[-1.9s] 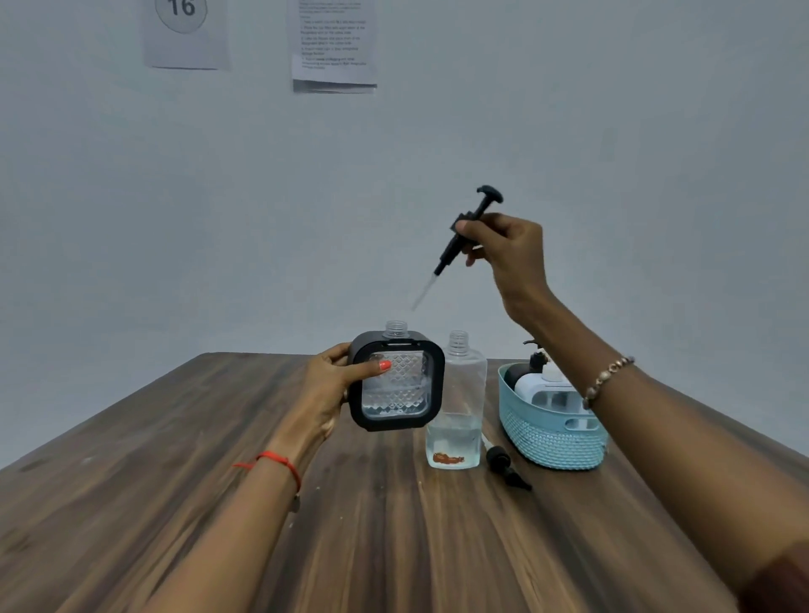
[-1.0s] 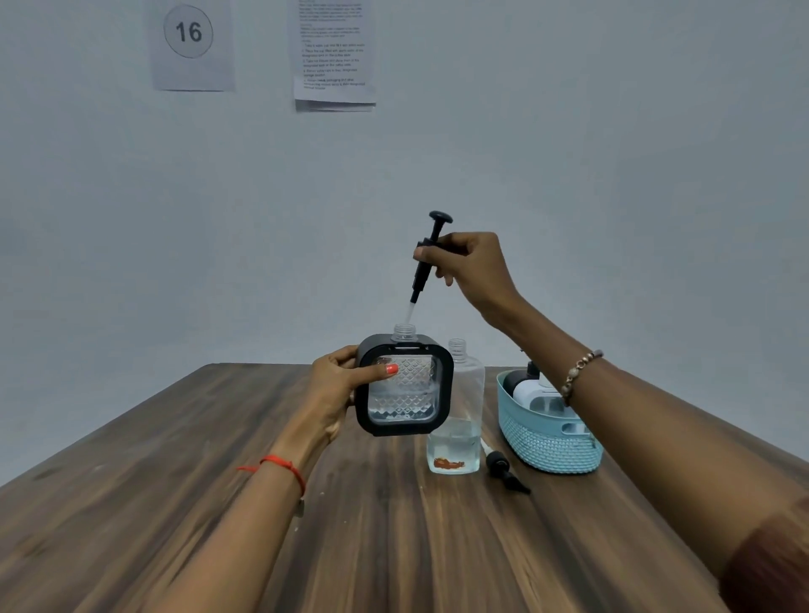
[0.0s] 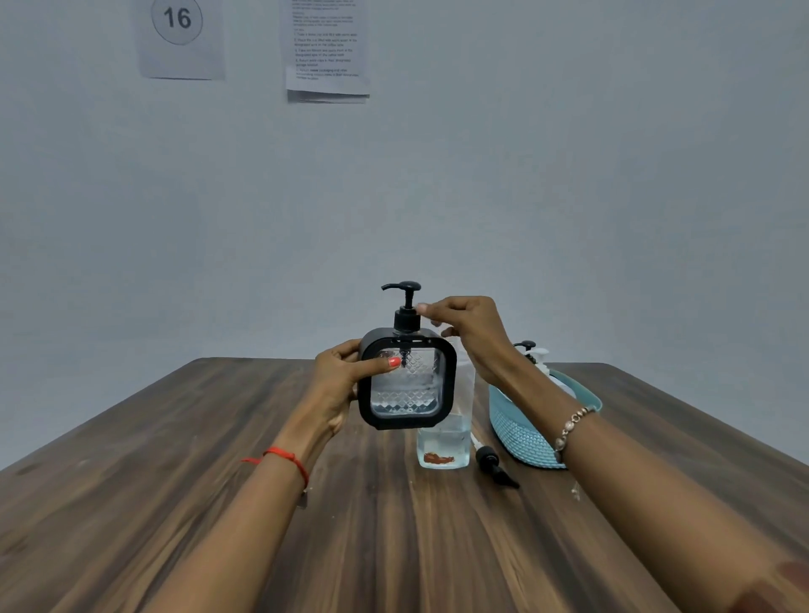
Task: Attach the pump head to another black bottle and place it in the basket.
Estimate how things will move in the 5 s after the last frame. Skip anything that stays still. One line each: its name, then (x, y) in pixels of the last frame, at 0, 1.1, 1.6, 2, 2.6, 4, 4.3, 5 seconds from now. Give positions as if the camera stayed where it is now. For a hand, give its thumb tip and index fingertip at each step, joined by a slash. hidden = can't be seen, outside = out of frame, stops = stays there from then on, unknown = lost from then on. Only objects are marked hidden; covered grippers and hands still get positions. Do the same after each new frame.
black-framed square dispenser bottle: (407, 378) (412, 386) (416, 390) (426, 395) (509, 399) (557, 393) (554, 400) (554, 402)
black pump head with short tube: (407, 317) (413, 327) (420, 329) (428, 331) (513, 337) (553, 358) (552, 371) (553, 382)
left hand: (397, 365)/(389, 344) (405, 374)/(396, 350) (412, 376)/(399, 354) (421, 378)/(411, 358) (502, 385)/(489, 361) (548, 387)/(543, 369) (549, 401)/(536, 394) (550, 406)/(535, 404)
right hand: (416, 313)/(419, 316) (402, 329)/(400, 330) (389, 334)/(416, 351) (407, 328)/(434, 350) (514, 300)/(498, 307) (574, 383)/(561, 363) (575, 393)/(562, 371) (578, 406)/(563, 386)

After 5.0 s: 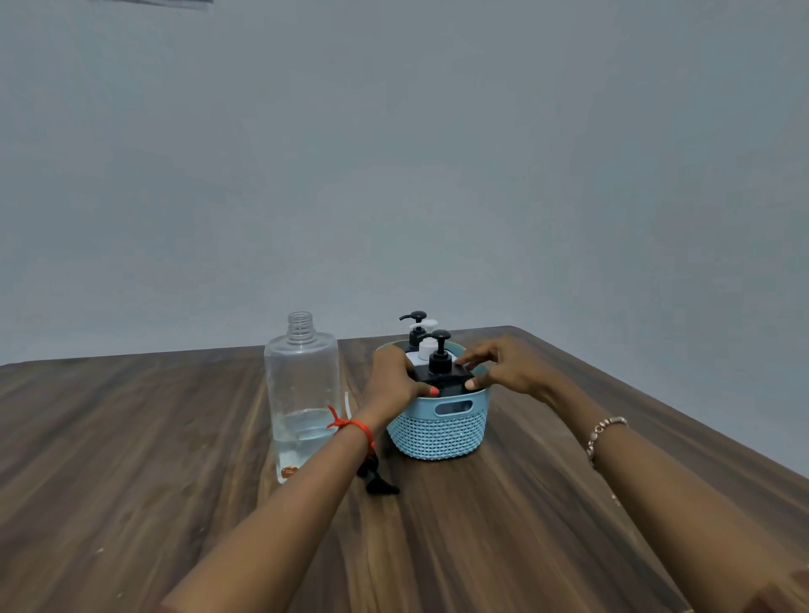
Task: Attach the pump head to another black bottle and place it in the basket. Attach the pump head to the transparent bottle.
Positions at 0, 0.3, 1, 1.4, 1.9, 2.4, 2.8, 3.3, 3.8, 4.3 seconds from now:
black pump head with long tube: (370, 470) (370, 470) (370, 470) (354, 469) (366, 453) (399, 289) (440, 195) (419, 136) (369, 143) (348, 130)
left hand: (437, 389)/(418, 390) (436, 381)/(418, 396) (321, 384)/(303, 330) (270, 443)/(241, 392) (293, 440)/(269, 392) (298, 411)/(261, 366) (297, 402)/(258, 358) (300, 408)/(258, 364) (312, 400)/(278, 360) (317, 388)/(287, 349)
right hand: (469, 385)/(455, 362) (464, 384)/(455, 360) (361, 378)/(365, 353) (341, 485)/(340, 474) (359, 466)/(354, 469) (380, 284)/(387, 274) (434, 183)/(442, 197) (413, 114)/(409, 125) (355, 118)/(359, 129) (330, 102)/(334, 117)

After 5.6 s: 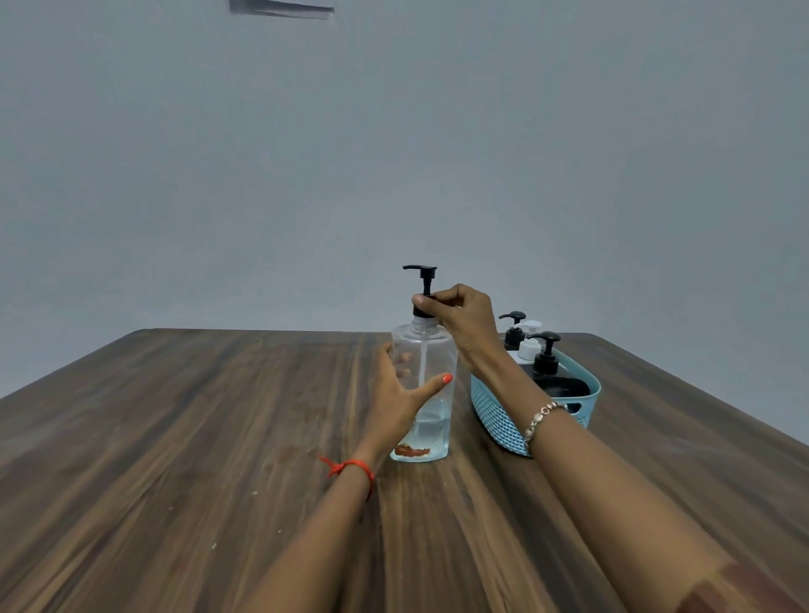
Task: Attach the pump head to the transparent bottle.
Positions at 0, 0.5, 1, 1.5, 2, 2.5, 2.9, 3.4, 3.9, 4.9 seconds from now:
right hand: (412, 301)/(427, 303) (414, 300)/(437, 306) (416, 299)/(417, 307) (411, 304)/(422, 308) (403, 306)/(429, 308) (416, 306)/(416, 307) (404, 305)/(425, 308) (404, 304)/(422, 308) (402, 304)/(426, 310) (415, 319)/(430, 320)

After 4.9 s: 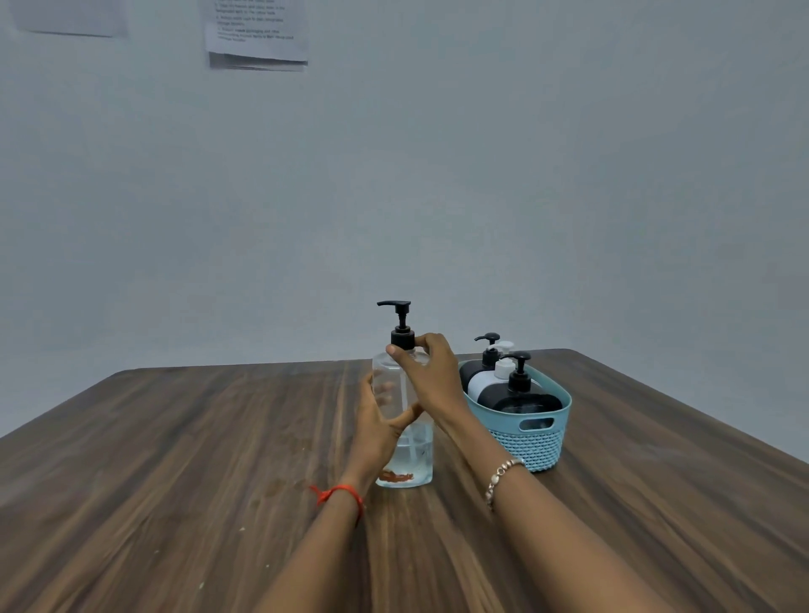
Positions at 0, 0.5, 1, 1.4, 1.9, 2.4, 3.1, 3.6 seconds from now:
black-framed square dispenser bottle: (525, 403) (525, 403) (525, 403) (525, 403) (525, 403) (525, 403) (525, 403) (471, 398)
black pump head with short tube: (520, 379) (520, 379) (520, 379) (520, 379) (520, 379) (520, 379) (520, 379) (470, 376)
tall transparent bottle: (402, 417) (402, 419) (401, 374) (455, 266) (505, 307) (501, 326) (502, 308) (502, 308)
black pump head with long tube: (402, 334) (403, 335) (398, 294) (454, 201) (506, 267) (502, 288) (503, 274) (503, 274)
light blue woven basket: (521, 432) (521, 432) (521, 432) (521, 432) (521, 432) (521, 432) (507, 458) (468, 456)
left hand: (425, 402)/(385, 366) (407, 414)/(394, 378) (395, 368)/(400, 356) (444, 255)/(449, 245) (503, 315)/(497, 287) (492, 341)/(483, 312) (477, 370)/(469, 368) (429, 384)/(443, 377)
right hand: (390, 345)/(405, 345) (403, 383)/(427, 346) (408, 361)/(422, 326) (470, 257)/(474, 234) (517, 308)/(522, 293) (509, 332)/(512, 315) (540, 380)/(535, 379) (514, 397)/(499, 393)

